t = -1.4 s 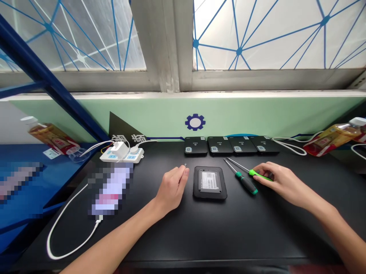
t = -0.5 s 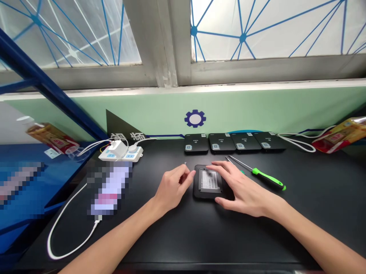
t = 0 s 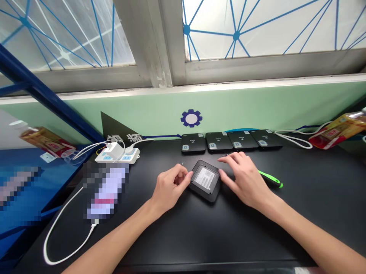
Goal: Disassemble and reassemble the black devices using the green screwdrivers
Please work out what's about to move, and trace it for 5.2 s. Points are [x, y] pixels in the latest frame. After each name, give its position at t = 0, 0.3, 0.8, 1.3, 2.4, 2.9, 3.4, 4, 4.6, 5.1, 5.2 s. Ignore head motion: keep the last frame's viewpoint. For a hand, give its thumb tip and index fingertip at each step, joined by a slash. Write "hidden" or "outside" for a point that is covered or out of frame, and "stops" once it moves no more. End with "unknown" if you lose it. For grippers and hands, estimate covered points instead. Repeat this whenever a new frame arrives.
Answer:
dark green and black screwdriver: [239, 171] [236, 168] [235, 167] [236, 165] [239, 166] [247, 172] [247, 173] [247, 174] [231, 178] [243, 178] [247, 182]
left hand: [188, 173]/[185, 179] [195, 184]/[195, 170] [201, 199]/[211, 177] [203, 211]/[203, 169] [203, 200]/[209, 174] [202, 197]/[211, 176] [202, 197]/[211, 176] unknown
right hand: [221, 170]/[218, 164] [231, 165]/[236, 167] [233, 167]/[235, 170] [229, 162]/[224, 162] [230, 167]/[232, 163] [240, 176]/[243, 177] [241, 180]/[243, 178] [241, 180]/[242, 179] [231, 188]/[232, 187] [238, 185]/[242, 185] [240, 185]/[244, 186]

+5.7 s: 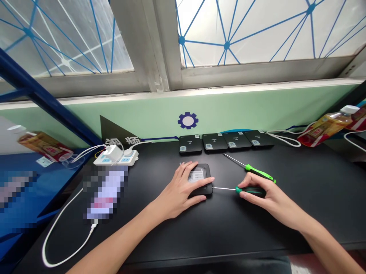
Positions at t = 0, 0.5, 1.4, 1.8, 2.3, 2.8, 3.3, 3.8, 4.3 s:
dark green and black screwdriver: [245, 191] [243, 201] [239, 204] [240, 203] [240, 204] [240, 204] [240, 204] [240, 206] [240, 193]
left hand: [203, 196]/[213, 179] [203, 198]/[210, 175] [200, 197]/[206, 172] [201, 195]/[204, 170] [201, 194]/[202, 168] [202, 192]/[201, 170] [202, 193]/[201, 167] [202, 198]/[200, 168] [201, 199]/[200, 170]
right hand: [240, 191]/[240, 190] [238, 200]/[240, 201] [235, 203]/[236, 204] [235, 203]/[236, 204] [237, 203]/[237, 204] [237, 203]/[236, 203] [237, 203]/[236, 203] [237, 203]/[238, 204] [235, 192]/[237, 192]

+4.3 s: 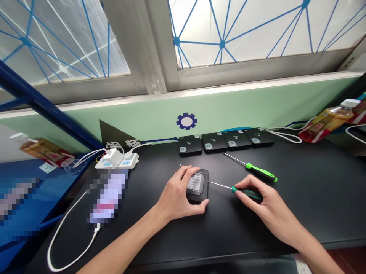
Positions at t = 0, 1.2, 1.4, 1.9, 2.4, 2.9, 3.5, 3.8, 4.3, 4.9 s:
dark green and black screwdriver: [241, 192] [224, 171] [236, 178] [256, 192] [243, 196] [243, 199] [241, 202] [239, 210] [233, 208] [212, 204]
left hand: [202, 200]/[200, 171] [204, 202]/[204, 171] [203, 203]/[203, 170] [201, 208]/[202, 170] [201, 202]/[202, 169] [213, 210]/[198, 172] [200, 199]/[198, 170] stops
right hand: [236, 191]/[238, 192] [224, 173]/[228, 175] [230, 178]/[235, 180] [248, 185]/[248, 186] [243, 188]/[243, 188] [244, 192]/[245, 192] [245, 198]/[246, 198] [243, 207]/[245, 206] [240, 205]/[244, 205] [226, 197]/[232, 203]

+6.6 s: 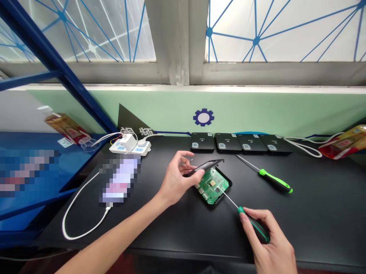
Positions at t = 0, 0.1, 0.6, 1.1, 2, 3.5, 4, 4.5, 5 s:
black device body with green circuit board: [213, 186] [213, 186] [213, 186] [213, 186] [207, 177] [209, 163] stops
black device cover with label and metal plate: [206, 167] [200, 162] [184, 156] [180, 157] [170, 150] [176, 150] [193, 163] [205, 183] [205, 192]
dark green and black screwdriver: [248, 218] [249, 220] [252, 180] [249, 183] stops
left hand: [203, 171]/[194, 158] [193, 160]/[191, 154] [171, 146]/[193, 149] [169, 145]/[192, 147] [158, 142]/[178, 141] [162, 144]/[176, 142] [193, 160]/[192, 157] [204, 173]/[207, 169] [206, 172]/[206, 179]
right hand: [242, 216]/[245, 215] [244, 215]/[246, 214] [256, 182]/[253, 175] [245, 190]/[243, 182] [218, 193]/[215, 192] [219, 173]/[218, 176] [220, 180]/[219, 167] [215, 199]/[211, 192] [212, 197]/[205, 178]

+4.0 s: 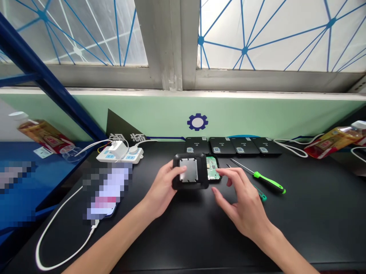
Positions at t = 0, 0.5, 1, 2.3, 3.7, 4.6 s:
black device cover with label and metal plate: [190, 170] [203, 192] [204, 201] [210, 213] [209, 209] [212, 207]
lime green and black screwdriver: [264, 180] [264, 180] [264, 180] [264, 180] [264, 180] [273, 178]
left hand: [189, 167]/[188, 164] [201, 180]/[204, 176] [203, 180]/[203, 186] [187, 173]/[185, 187] [196, 176]/[198, 180] [213, 217]/[213, 195]
right hand: [218, 186]/[216, 173] [213, 207]/[209, 200] [210, 205]/[202, 185] [220, 217]/[206, 205] [263, 179]/[260, 175] [271, 179]/[266, 174]

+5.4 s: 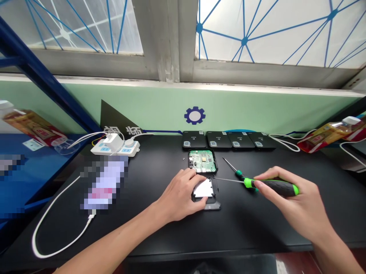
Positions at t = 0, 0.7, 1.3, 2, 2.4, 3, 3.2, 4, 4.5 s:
lime green and black screwdriver: [261, 185] [251, 183] [222, 161] [222, 155] [225, 157] [222, 159] stops
left hand: [204, 196]/[205, 183] [204, 197]/[207, 179] [203, 201]/[204, 185] [201, 197]/[205, 182] [203, 198]/[206, 183] [196, 174]/[191, 191] [190, 168]/[192, 164] [198, 174]/[202, 171] [200, 179]/[204, 174]
right hand: [255, 181]/[259, 185] [244, 180]/[249, 183] [223, 154]/[217, 155] [222, 161]/[221, 160] [222, 162]/[224, 160] [218, 162]/[224, 163] stops

